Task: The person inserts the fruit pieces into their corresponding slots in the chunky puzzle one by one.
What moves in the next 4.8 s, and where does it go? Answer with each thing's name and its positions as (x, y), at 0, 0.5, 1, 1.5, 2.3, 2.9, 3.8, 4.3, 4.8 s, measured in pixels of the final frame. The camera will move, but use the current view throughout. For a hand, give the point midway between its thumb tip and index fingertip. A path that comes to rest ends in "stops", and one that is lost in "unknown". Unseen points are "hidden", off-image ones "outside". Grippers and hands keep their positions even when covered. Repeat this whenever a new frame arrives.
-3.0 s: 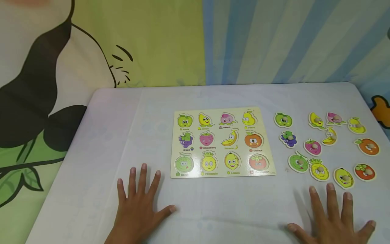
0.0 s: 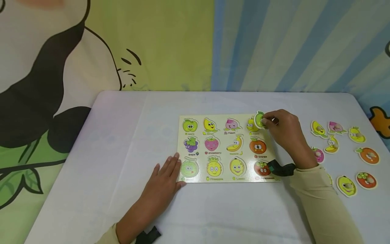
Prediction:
green apple puzzle piece: (261, 120) (245, 121) (231, 119) (220, 119) (200, 119) (191, 123) stops
right hand: (263, 119) (246, 120) (233, 118) (221, 118) (200, 119) (191, 122) stops

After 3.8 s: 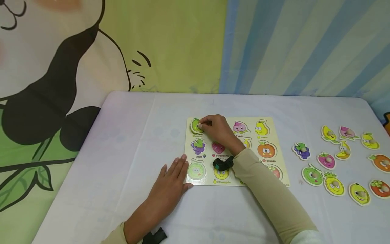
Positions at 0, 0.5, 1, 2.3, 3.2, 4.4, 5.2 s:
right hand: (197, 124) (197, 124) (197, 125) (196, 125) (205, 124) (258, 113) (282, 113)

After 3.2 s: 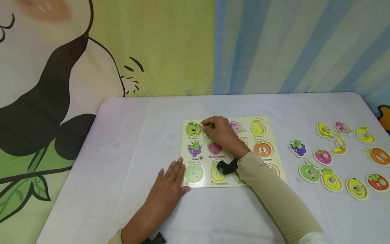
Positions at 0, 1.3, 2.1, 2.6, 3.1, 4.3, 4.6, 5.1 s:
right hand: (200, 126) (253, 112) (276, 112) (299, 112) (327, 115) (326, 129) (327, 126) (326, 123)

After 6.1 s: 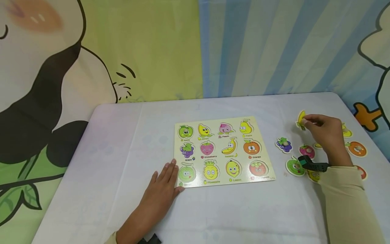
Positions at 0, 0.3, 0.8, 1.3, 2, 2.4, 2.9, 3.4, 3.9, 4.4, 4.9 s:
yellow mango puzzle piece: (301, 120) (295, 120) (283, 118) (261, 117) (232, 118) (221, 119) (210, 125) (205, 128) stops
right hand: (306, 119) (297, 117) (284, 115) (262, 116) (235, 117) (222, 118) (210, 123) (205, 126) (204, 127) (202, 129) (206, 128)

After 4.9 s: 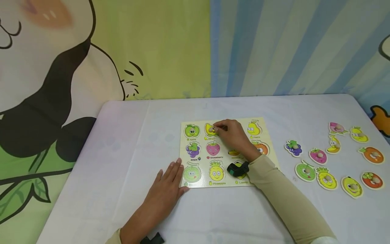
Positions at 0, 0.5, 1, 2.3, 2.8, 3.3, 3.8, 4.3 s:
right hand: (212, 128) (216, 128) (233, 121) (296, 119) (327, 122) (345, 120) (342, 125) (337, 127)

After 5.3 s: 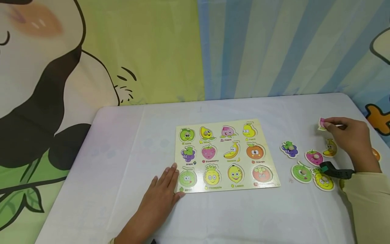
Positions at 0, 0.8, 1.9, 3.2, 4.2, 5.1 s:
pink peach puzzle piece: (324, 124) (310, 120) (285, 115) (244, 122) (229, 128) (227, 131)
right hand: (326, 122) (310, 118) (286, 113) (243, 121) (230, 127) (230, 129)

